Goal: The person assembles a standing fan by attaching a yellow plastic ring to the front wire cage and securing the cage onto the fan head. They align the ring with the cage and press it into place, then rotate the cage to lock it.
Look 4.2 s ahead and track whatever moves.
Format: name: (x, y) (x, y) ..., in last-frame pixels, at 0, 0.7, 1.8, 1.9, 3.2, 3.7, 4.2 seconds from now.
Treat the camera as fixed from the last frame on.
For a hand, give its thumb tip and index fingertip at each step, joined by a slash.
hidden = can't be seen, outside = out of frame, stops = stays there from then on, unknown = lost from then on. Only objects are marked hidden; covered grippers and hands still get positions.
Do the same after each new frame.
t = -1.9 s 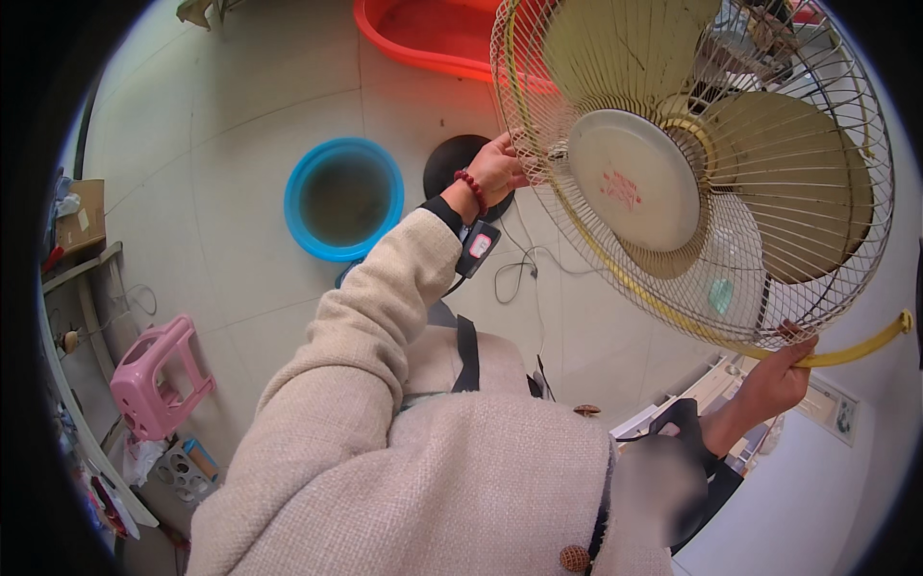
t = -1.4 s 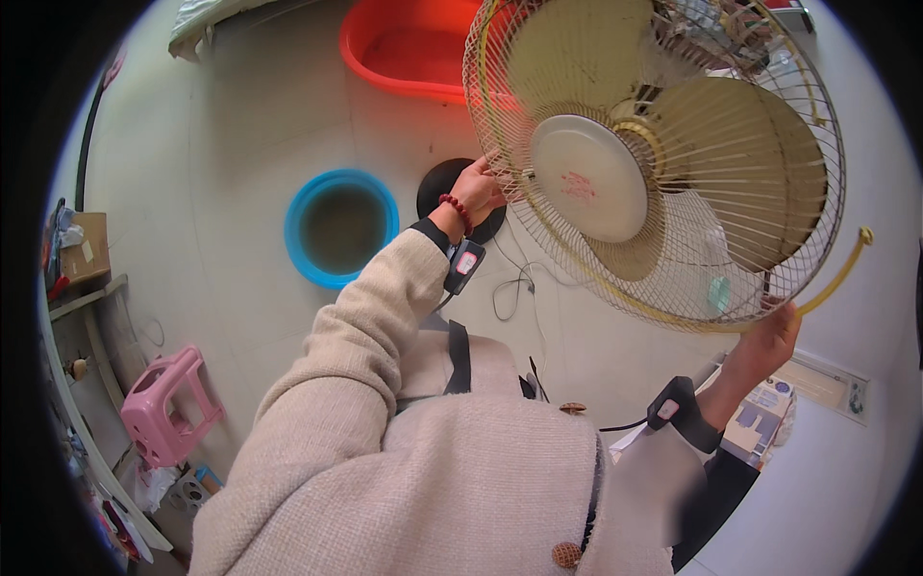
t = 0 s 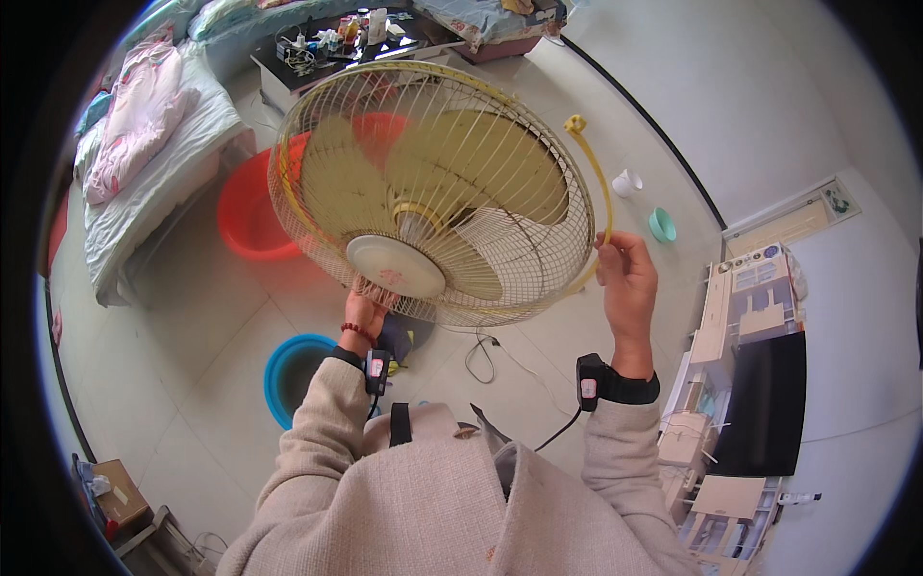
yellow plastic ring: (609, 216) (593, 212) (595, 206) (595, 206) (603, 202) (619, 201) (621, 197)
left hand: (364, 277)/(373, 265) (364, 278)/(372, 264) (365, 276)/(376, 262) (365, 276)/(375, 262) (370, 278)/(380, 263) (384, 290)/(382, 263) (365, 276)/(364, 256)

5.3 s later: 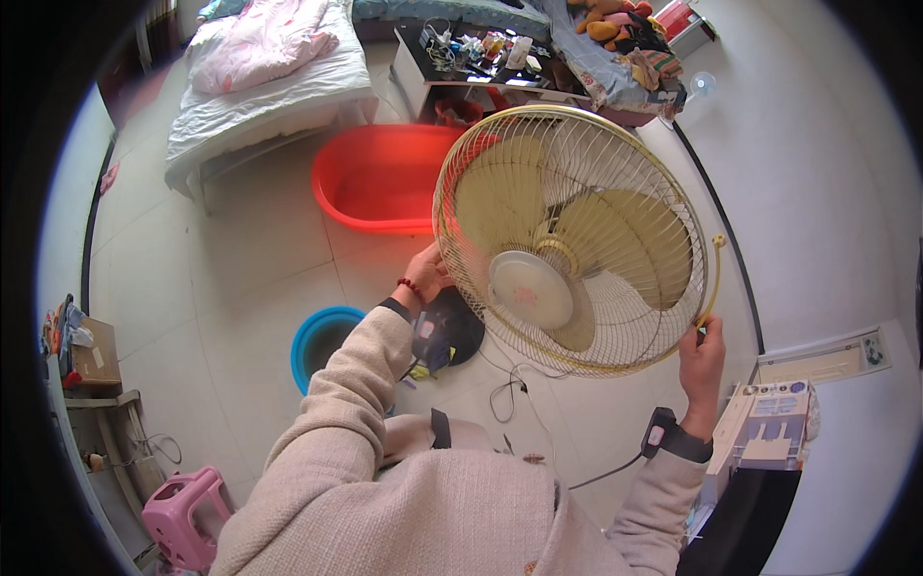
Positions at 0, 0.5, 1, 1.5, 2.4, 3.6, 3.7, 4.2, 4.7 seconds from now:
left hand: (443, 240)/(458, 241) (444, 231)/(454, 226) (442, 227)/(452, 224) (441, 224)/(449, 213) (435, 205)/(451, 203) (433, 193)/(455, 194) (438, 193)/(457, 192) (434, 188)/(451, 178) (442, 170)/(460, 170)

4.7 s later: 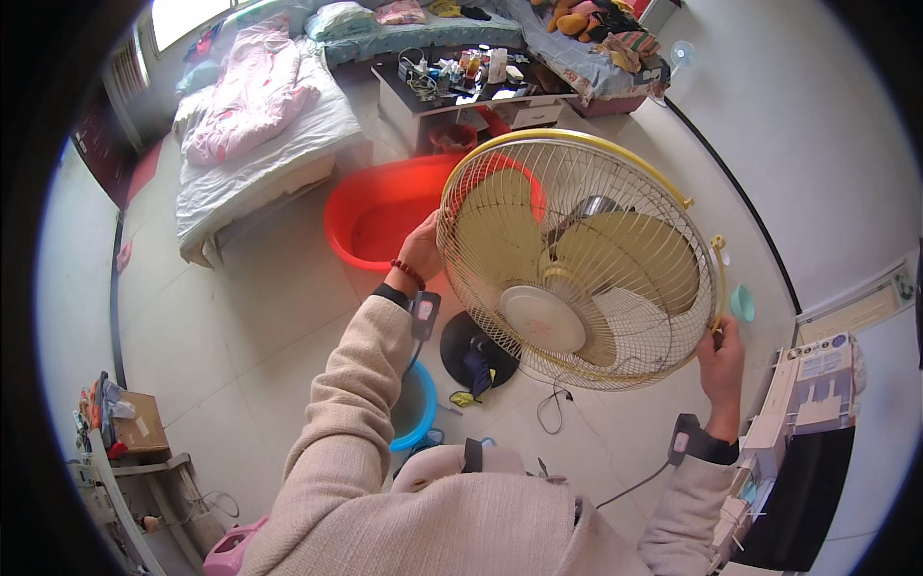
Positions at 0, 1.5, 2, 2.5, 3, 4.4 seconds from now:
left hand: (439, 210)/(456, 206) (438, 188)/(457, 181) (440, 186)/(458, 175) (445, 179)/(466, 171) (448, 180)/(464, 165) (465, 159)/(484, 151)

